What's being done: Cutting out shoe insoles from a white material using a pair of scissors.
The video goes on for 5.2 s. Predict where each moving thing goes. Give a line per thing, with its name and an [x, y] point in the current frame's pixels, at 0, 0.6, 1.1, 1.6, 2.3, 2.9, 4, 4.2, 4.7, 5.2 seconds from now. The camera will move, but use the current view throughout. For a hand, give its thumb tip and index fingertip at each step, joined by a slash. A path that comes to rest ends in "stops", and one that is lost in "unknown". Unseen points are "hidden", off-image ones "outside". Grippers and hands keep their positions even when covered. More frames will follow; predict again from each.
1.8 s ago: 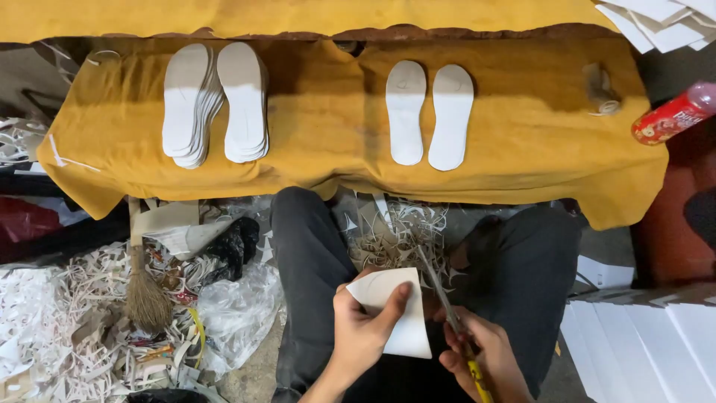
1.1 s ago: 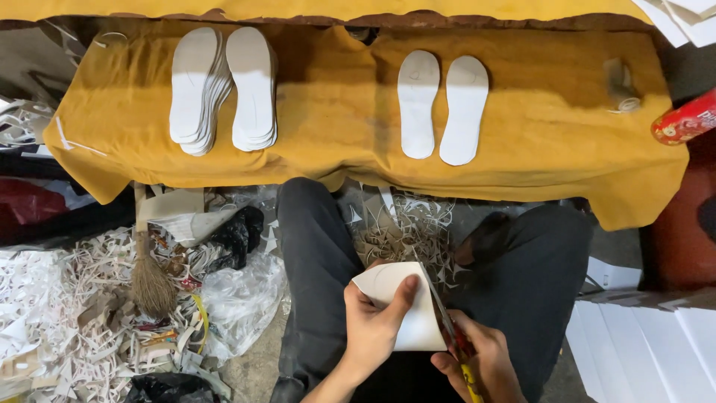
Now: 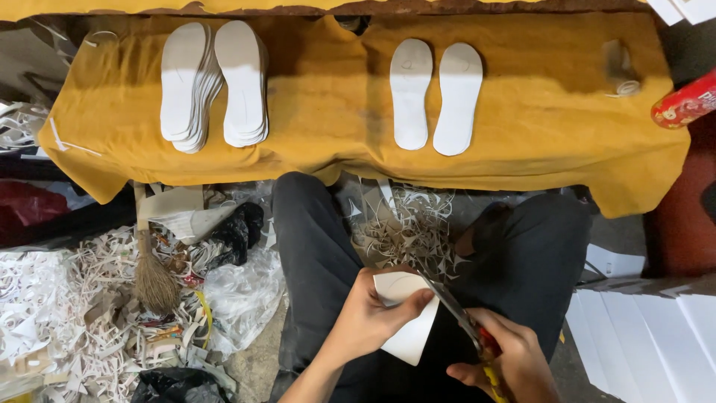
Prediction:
scissors with red and yellow handles: [470, 325] [478, 327] [492, 316] [502, 283] [459, 301] [445, 319] [447, 312] [446, 313] [448, 316] [459, 314]
white insole sheet with traced outline: [409, 316] [415, 325] [417, 313] [389, 316] [361, 294] [364, 288] [370, 289] stops
left hand: [432, 290]/[408, 309] [450, 303]/[461, 301] [446, 303]/[440, 307] [347, 315]/[347, 279] [419, 277]/[413, 302] [420, 266]/[426, 292] [419, 269]/[432, 294] [417, 265]/[431, 291] [420, 263]/[431, 291] [437, 276]/[438, 308]
right hand: [444, 367]/[459, 319] [455, 376]/[470, 322] [463, 328]/[466, 312] [475, 281]/[469, 278] [438, 318]/[425, 303] [434, 344]/[424, 327] [438, 350]/[427, 318] [434, 348]/[428, 323] [430, 351]/[436, 327] [442, 352]/[439, 310]

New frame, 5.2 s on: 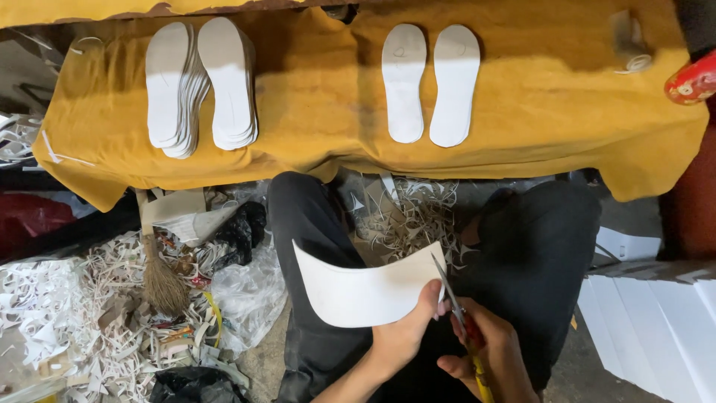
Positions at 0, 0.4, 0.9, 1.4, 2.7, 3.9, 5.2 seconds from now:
scissors with red and yellow handles: [461, 317] [462, 317] [463, 318] [463, 320] [473, 328] [455, 330] [454, 337]
white insole sheet with traced outline: [369, 292] [375, 290] [366, 289] [363, 263] [380, 247] [383, 230] [389, 238]
left hand: [436, 280]/[438, 313] [435, 281]/[440, 318] [441, 293]/[448, 315] [416, 278]/[418, 273] [401, 269]/[402, 287] [398, 262]/[400, 289] [412, 277]/[409, 308]
right hand: [443, 359]/[441, 312] [439, 355]/[445, 320] [443, 361]/[445, 313] [440, 362]/[456, 332] [449, 366]/[467, 330] [426, 366]/[446, 337] [425, 363]/[432, 340]

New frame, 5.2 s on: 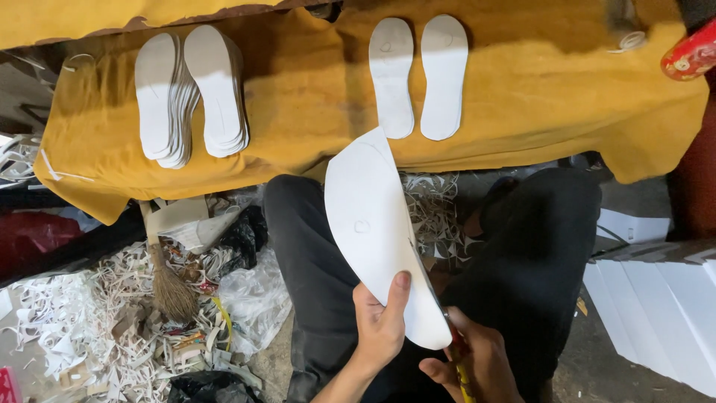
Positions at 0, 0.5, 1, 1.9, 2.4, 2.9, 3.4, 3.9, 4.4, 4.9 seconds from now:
scissors with red and yellow handles: [451, 332] [450, 331] [459, 362] [441, 315] [449, 327] [456, 329] [458, 329] [453, 324] [455, 322] [459, 319]
white insole sheet with traced outline: [378, 237] [373, 225] [377, 236] [381, 251] [387, 259] [398, 260] [399, 263] [400, 266] [400, 269] [407, 272]
left hand: [403, 275]/[401, 306] [391, 249]/[383, 283] [397, 258]/[389, 288] [395, 267]/[400, 281] [405, 271]/[413, 290] [418, 276]/[414, 301] [418, 276]/[416, 307] [404, 254]/[384, 292] [409, 262]/[411, 265] [421, 272]/[417, 282]
right hand: [421, 360]/[430, 336] [419, 364]/[434, 346] [420, 358]/[431, 331] [435, 328]/[417, 335] [436, 330]/[428, 342] [447, 313]/[431, 333] [440, 342]/[441, 338] [446, 333]/[432, 331] [456, 325]/[446, 336] [457, 337]/[440, 328]

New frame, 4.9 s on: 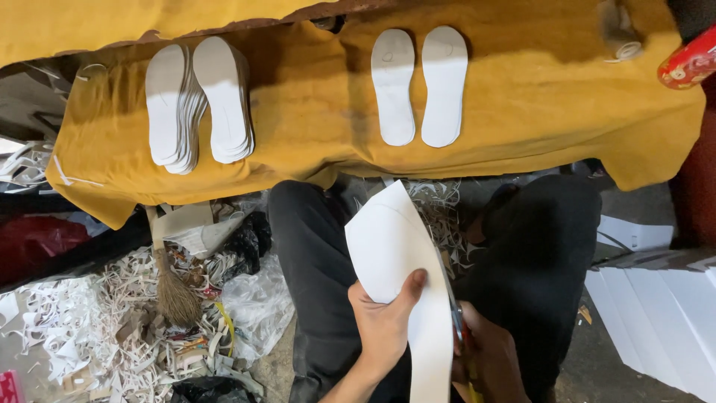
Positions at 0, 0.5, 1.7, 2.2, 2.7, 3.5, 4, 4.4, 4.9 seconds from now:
scissors with red and yellow handles: [460, 322] [464, 322] [465, 327] [464, 325] [467, 327] [471, 325] [478, 326] [482, 326] [464, 313]
white insole sheet with traced outline: [407, 274] [406, 282] [404, 287] [410, 297] [405, 295] [411, 307] [404, 322] [396, 312] [389, 325]
left hand: [421, 274]/[417, 285] [418, 278]/[414, 288] [400, 270]/[394, 289] [409, 276]/[399, 302] [405, 272]/[404, 290] [418, 283]/[396, 311] [424, 298]/[413, 312] [387, 316]/[386, 315] [409, 331]/[404, 314]
right hand: [458, 340]/[441, 332] [457, 357]/[454, 326] [439, 362]/[459, 334] [435, 359]/[455, 324] [434, 361]/[459, 330] [438, 362]/[460, 326] [449, 367]/[467, 315] [454, 366]/[472, 313] [435, 342]/[446, 315]

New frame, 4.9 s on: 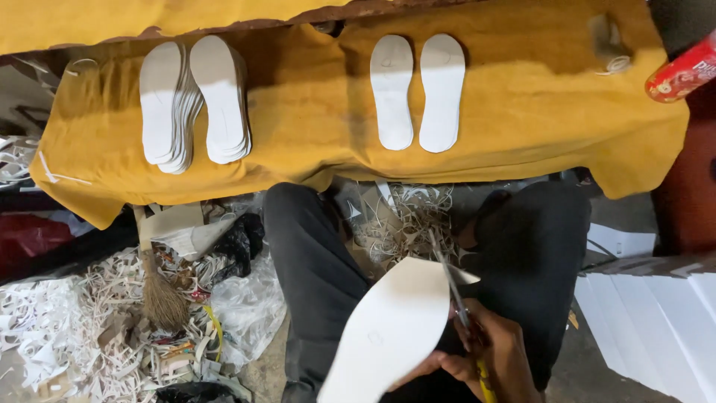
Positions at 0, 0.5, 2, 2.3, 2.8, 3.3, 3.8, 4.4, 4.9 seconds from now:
scissors with red and yellow handles: [465, 319] [456, 325] [451, 324] [462, 321] [451, 322] [455, 322] [456, 324] [465, 330] [467, 329]
white insole sheet with traced outline: [386, 330] [367, 306] [408, 283] [404, 302] [400, 299] [399, 303] [398, 310] [398, 325] [392, 335]
left hand: [407, 336]/[401, 319] [421, 289]/[440, 312] [419, 309]/[403, 242] [411, 280]/[391, 304] [402, 282]/[394, 283] [403, 284]/[398, 286] [403, 283]/[387, 312] [414, 296]/[398, 318] [421, 308]/[421, 315]
right hand: [437, 348]/[446, 320] [433, 374]/[439, 321] [430, 349]/[431, 346] [458, 365]/[440, 325] [429, 361]/[440, 337] [436, 370]/[442, 308] [435, 369]/[443, 326] [448, 379]/[455, 329] [448, 382]/[454, 324]

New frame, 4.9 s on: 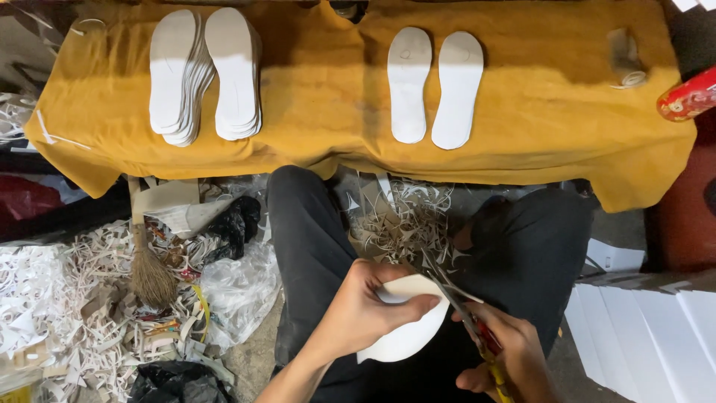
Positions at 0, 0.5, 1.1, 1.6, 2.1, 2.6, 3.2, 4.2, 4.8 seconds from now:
scissors with red and yellow handles: [472, 324] [477, 325] [479, 326] [484, 313] [454, 315] [462, 318] [478, 316] [491, 318] [472, 259]
white insole sheet with traced outline: [408, 320] [398, 321] [390, 331] [361, 297] [358, 264] [351, 262] [352, 256] [369, 251] [381, 240]
left hand: [441, 296]/[439, 303] [430, 300]/[410, 311] [429, 312]/[417, 313] [323, 297]/[357, 277] [412, 273]/[402, 264] [422, 284]/[406, 267] [427, 292]/[413, 263] [435, 292]/[419, 261] [441, 287]/[433, 255]
right hand: [451, 374]/[458, 318] [452, 378]/[467, 314] [450, 378]/[473, 314] [455, 354]/[476, 299] [423, 353]/[443, 311] [432, 354]/[452, 307] [442, 361]/[470, 303] [459, 359]/[489, 316] [446, 264]/[445, 267]

